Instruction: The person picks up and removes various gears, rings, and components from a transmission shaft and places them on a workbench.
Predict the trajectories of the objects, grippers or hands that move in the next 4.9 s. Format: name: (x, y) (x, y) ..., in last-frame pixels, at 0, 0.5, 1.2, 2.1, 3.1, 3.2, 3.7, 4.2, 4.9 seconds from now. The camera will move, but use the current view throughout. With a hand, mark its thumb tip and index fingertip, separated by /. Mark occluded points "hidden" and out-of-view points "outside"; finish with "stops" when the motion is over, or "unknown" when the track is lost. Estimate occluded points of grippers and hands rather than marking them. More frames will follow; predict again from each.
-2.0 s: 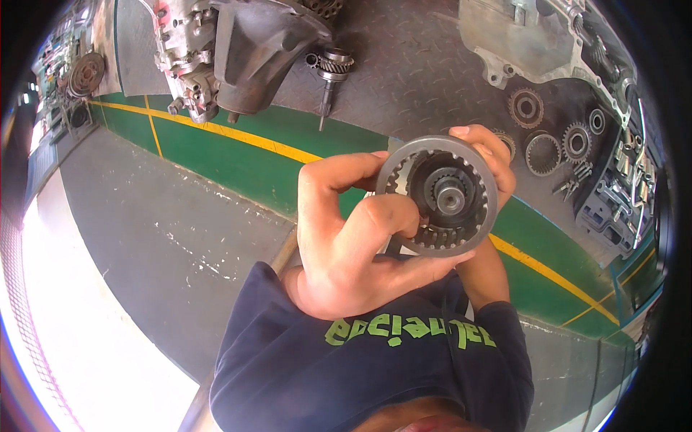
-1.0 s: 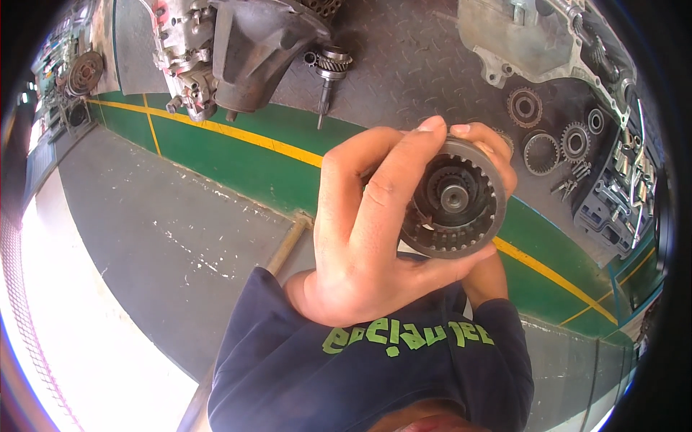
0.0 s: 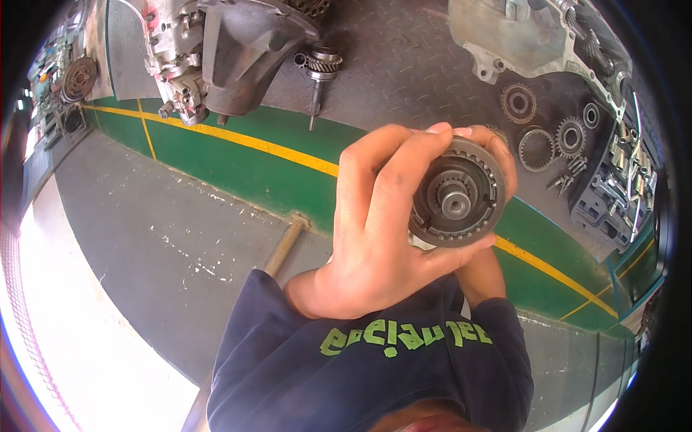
long splined transmission shaft: (455, 204) (458, 229) (432, 209) (400, 176) (432, 220) (458, 232) (469, 277) (419, 274) (407, 251)
large synchronizer sleeve: (452, 193) (454, 210) (432, 202) (367, 202) hidden hidden hidden hidden hidden
short input shaft with helical gear: (321, 73) (321, 73) (316, 176) (266, 271) hidden hidden hidden hidden hidden
left hand: (459, 221)/(446, 128) (375, 113)/(321, 75) (341, 198)/(310, 130) (329, 239)/(338, 163) (344, 237)/(359, 190) (364, 229)/(386, 183) (425, 190)/(461, 184) (400, 196)/(433, 187) (389, 193)/(424, 173)
right hand: (409, 184)/(475, 148) (391, 237)/(492, 173) (373, 220)/(469, 167) (316, 197)/(363, 169) (334, 217)/(312, 203) (360, 211)/(338, 192) (428, 183)/(397, 155) (413, 188)/(381, 158) (412, 184)/(374, 146)

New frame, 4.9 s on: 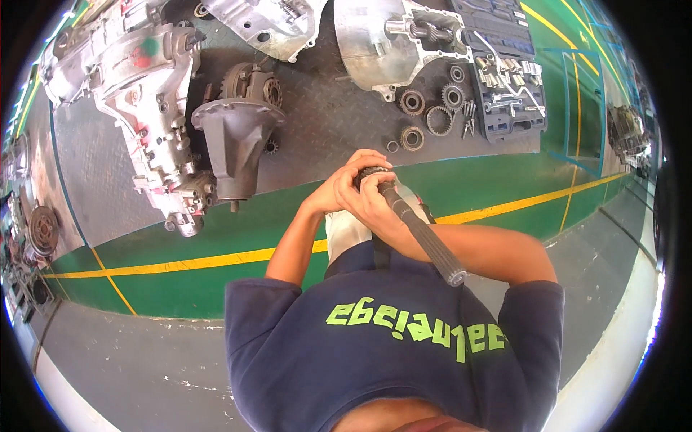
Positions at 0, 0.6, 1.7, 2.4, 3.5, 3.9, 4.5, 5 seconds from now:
long splined transmission shaft: (409, 218) (377, 230) (395, 178) (373, 204) (372, 207) (397, 205) (398, 223) (384, 211)
left hand: (376, 194)/(388, 170) (374, 205)/(380, 172) (387, 184)/(384, 151) (378, 186)/(367, 149) (370, 188)/(361, 150) (388, 192)/(376, 145) (401, 191)/(386, 156) (397, 185)/(382, 155)
right hand: (385, 178)/(353, 170) (407, 221)/(401, 216) (453, 254)/(453, 253) (383, 190)/(365, 155) (386, 184)/(370, 167) (386, 184)/(372, 156) (394, 193)/(382, 144) (403, 153)/(396, 127)

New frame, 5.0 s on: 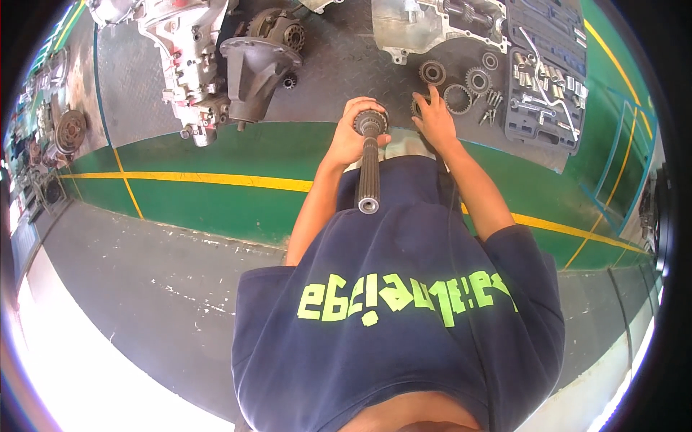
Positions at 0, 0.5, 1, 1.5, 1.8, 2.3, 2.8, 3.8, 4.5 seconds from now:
long splined transmission shaft: (370, 162) (367, 160) (367, 153) (371, 156) (371, 153) (373, 144) (375, 125) (432, 108) (425, 117)
brass-tinted gear: (419, 107) (419, 107) (419, 107) (421, 106) (422, 106) (425, 105) (433, 110) (360, 132) (363, 121)
left hand: (390, 142)/(381, 111) (389, 141)/(380, 111) (389, 137)/(379, 107) (389, 139)/(379, 109) (390, 138)/(380, 107) (390, 135)/(380, 104) (392, 130)/(380, 99) (399, 122)/(393, 90) (390, 123)/(385, 89)
right hand: (417, 120)/(415, 93) (415, 119)/(423, 104) (417, 120)/(424, 109) (417, 120)/(424, 108) (418, 120)/(424, 108) (425, 103)/(422, 104) (457, 89)/(420, 91) (367, 130)/(389, 77) (360, 129)/(375, 87)

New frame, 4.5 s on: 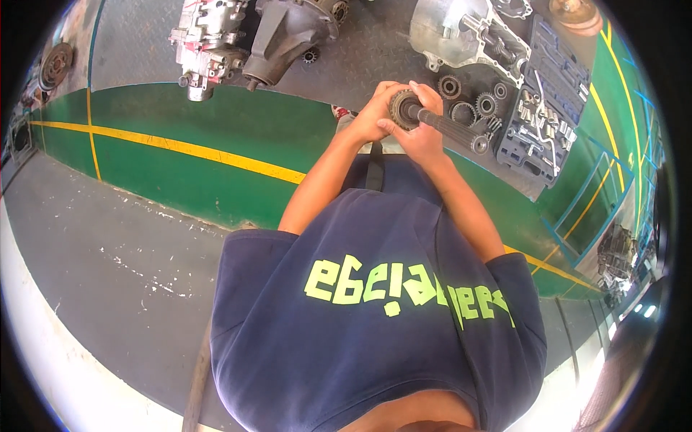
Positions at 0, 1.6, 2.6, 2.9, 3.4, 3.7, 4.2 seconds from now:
long splined transmission shaft: (441, 124) (395, 142) (416, 119) (440, 113) (462, 115) (455, 111) (472, 119)
brass-tinted gear: (407, 110) (393, 114) (400, 107) (409, 106) (419, 107) stops
dark brown gear: (447, 87) (447, 87) (479, 118) (512, 121) (521, 137) (486, 131) (432, 111)
left hand: (406, 121)/(410, 88) (398, 129)/(403, 99) (405, 125)/(407, 96) (411, 127)/(413, 91) (420, 127)/(420, 91) (417, 128)/(417, 88) (420, 116)/(420, 90)
right hand: (383, 119)/(413, 84) (442, 107)/(463, 85) (503, 115)/(469, 102) (557, 137)/(504, 87) (537, 160)/(545, 108) (449, 137)/(524, 94) (406, 118)/(447, 86)

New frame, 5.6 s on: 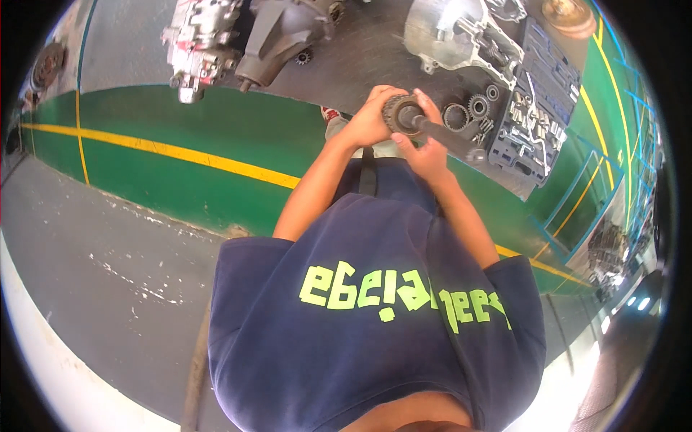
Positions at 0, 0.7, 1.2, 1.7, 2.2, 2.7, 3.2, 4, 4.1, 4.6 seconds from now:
long splined transmission shaft: (438, 132) (367, 121) (364, 122) (384, 134) (376, 128) (406, 119) (417, 112) (413, 104) (417, 108) (452, 123)
brass-tinted gear: (395, 112) hidden hidden (387, 115) (384, 110) (395, 109) (398, 106) (394, 102) (397, 104) (411, 111)
dark brown gear: (408, 117) (421, 111) (433, 115) (595, 224) (427, 121) (428, 115) (425, 118) (421, 121) (420, 122) (532, 165)
left hand: (403, 128)/(405, 94) (391, 126)/(385, 94) (389, 128)/(384, 94) (396, 134)/(397, 103) (394, 127)/(393, 99) (400, 128)/(400, 94) (404, 125)/(398, 87) (402, 123)/(396, 86) (404, 123)/(397, 86) (410, 131)/(410, 94)
right hand: (392, 135)/(420, 96) (384, 134)/(403, 87) (386, 129)/(401, 90) (452, 222)/(510, 166) (405, 129)/(421, 108) (435, 117)/(463, 115) (436, 116)/(463, 111) (419, 123)/(437, 101) (409, 128)/(419, 102) (505, 171)/(533, 117)

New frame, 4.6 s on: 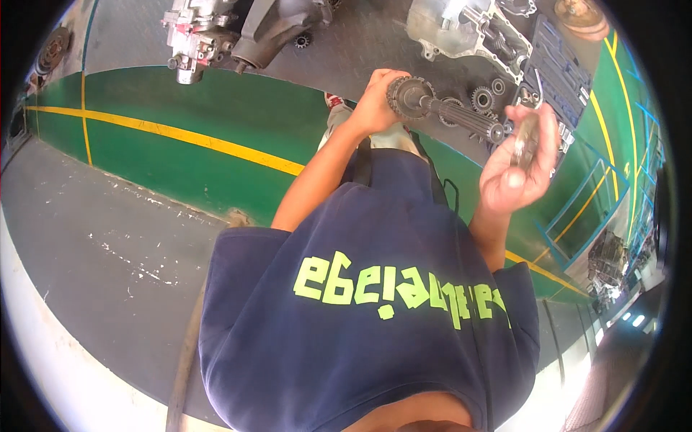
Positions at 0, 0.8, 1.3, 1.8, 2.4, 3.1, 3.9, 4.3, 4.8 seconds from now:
long splined transmission shaft: (452, 112) (461, 115) (448, 114) (444, 96) (456, 93) (455, 100) (431, 95) (423, 89) (448, 84)
dark brown gear: (526, 143) (389, 100) (405, 95) (401, 86) (397, 86) (394, 92) (398, 92) (397, 91) (404, 91)
internally toothed steel ring: (450, 113) (450, 113) (450, 113) (451, 121) (426, 107) (421, 106) (452, 153) (488, 158) (514, 136)
left hand: (409, 118)/(410, 80) (408, 109)/(408, 78) (408, 115)/(406, 77) (407, 111)/(406, 74) (411, 104)/(410, 73) (408, 102)/(409, 75) (402, 112)/(407, 77) (402, 111)/(404, 73) (408, 110)/(415, 74)
right hand: (502, 160)/(536, 106) (389, 114)/(421, 75) (433, 120)/(459, 99) (447, 107)/(449, 94) (386, 109)/(418, 82) (399, 116)/(413, 68) (466, 146)/(459, 115) (534, 161)/(491, 111) (489, 151)/(536, 106)

